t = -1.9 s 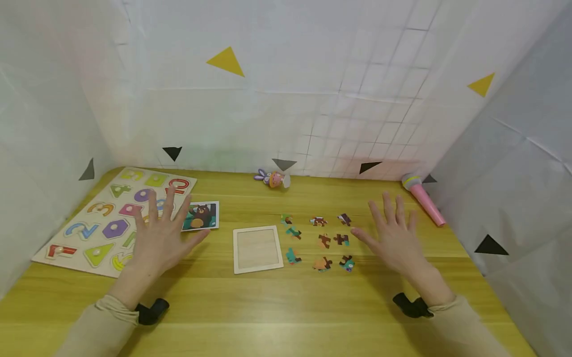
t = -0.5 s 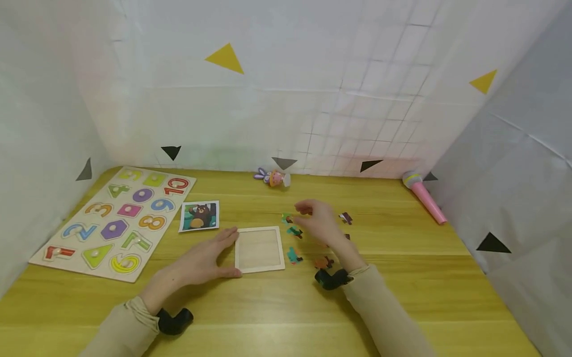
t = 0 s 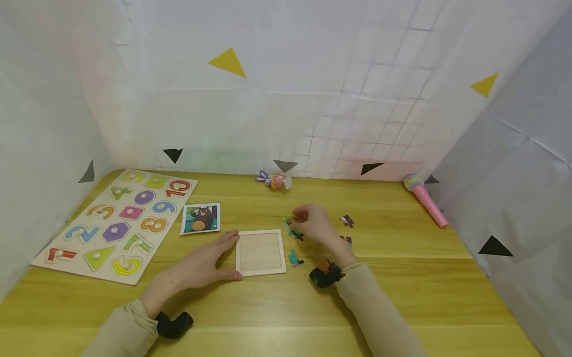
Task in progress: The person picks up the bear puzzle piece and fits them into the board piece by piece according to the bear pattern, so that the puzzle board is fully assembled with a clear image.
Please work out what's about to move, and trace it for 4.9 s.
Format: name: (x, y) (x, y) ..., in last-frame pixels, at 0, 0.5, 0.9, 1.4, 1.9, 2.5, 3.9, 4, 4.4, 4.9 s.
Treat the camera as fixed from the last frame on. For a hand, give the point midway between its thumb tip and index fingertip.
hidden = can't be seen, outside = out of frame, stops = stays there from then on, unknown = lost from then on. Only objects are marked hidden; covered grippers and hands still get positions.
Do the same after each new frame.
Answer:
light green puzzle piece: (288, 220) (287, 221) (287, 220) (286, 221) (284, 221) (276, 223) (248, 240) stops
right hand: (297, 219) (297, 222) (297, 223) (297, 222) (297, 219) (287, 222) (259, 238) stops

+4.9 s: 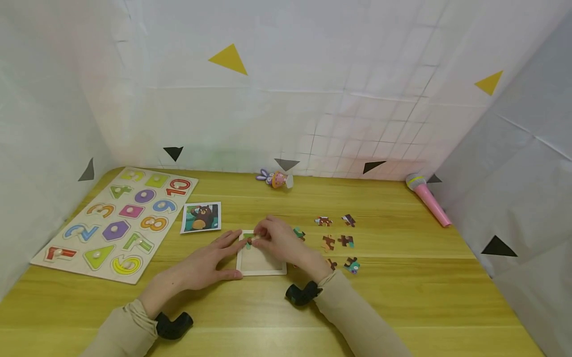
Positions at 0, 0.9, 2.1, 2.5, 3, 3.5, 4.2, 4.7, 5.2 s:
right hand: (260, 239) (259, 237) (270, 234) (294, 228) (329, 218) stops

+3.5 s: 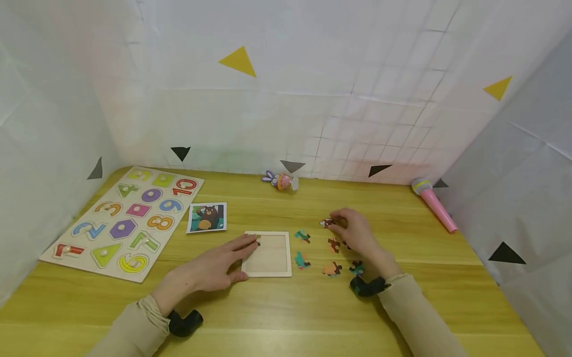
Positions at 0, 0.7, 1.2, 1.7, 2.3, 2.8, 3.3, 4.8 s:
brown bear-face puzzle piece: (328, 223) (327, 222) (326, 222) (324, 222) (320, 223) (311, 225) (297, 229) (265, 238)
right hand: (335, 222) (335, 222) (335, 221) (332, 222) (328, 224) (317, 227) (304, 231) (273, 239)

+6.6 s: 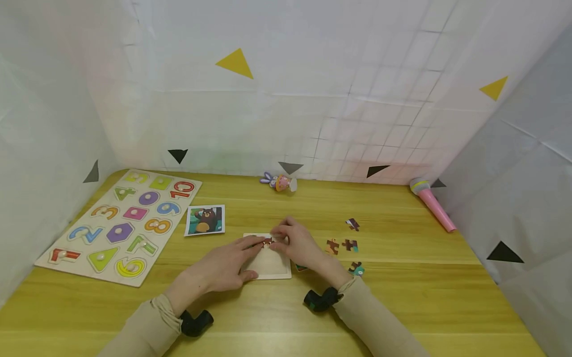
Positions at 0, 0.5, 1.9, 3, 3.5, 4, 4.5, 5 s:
right hand: (276, 240) (277, 240) (335, 229) (359, 222) (361, 222) (362, 224) stops

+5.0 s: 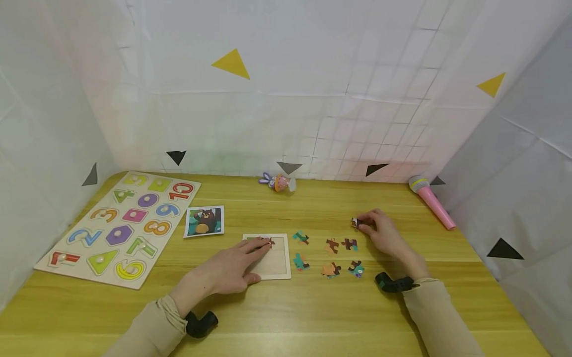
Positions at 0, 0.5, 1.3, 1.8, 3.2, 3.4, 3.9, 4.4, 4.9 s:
dark purple puzzle piece: (357, 222) (356, 222) (346, 219) (334, 222) (278, 240) stops
right hand: (365, 222) (365, 220) (353, 220) (340, 223) (284, 240) stops

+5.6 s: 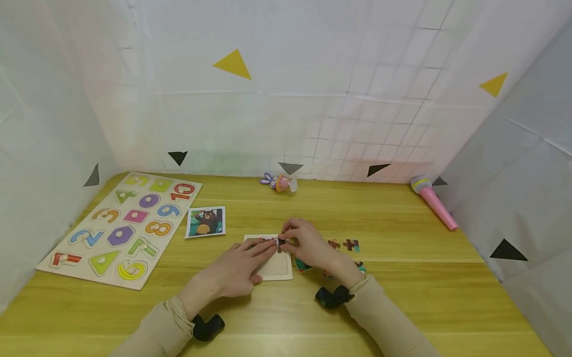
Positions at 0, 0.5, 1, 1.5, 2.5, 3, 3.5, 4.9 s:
teal and dark green puzzle piece: (302, 238) (302, 238) (302, 238) (302, 238) (303, 237) (303, 237) (302, 236) (262, 246)
left hand: (276, 260) (276, 260) (263, 263) (258, 264) stops
right hand: (285, 245) (285, 243) (285, 243) (305, 232) (311, 239) (311, 239) (311, 239) (273, 248)

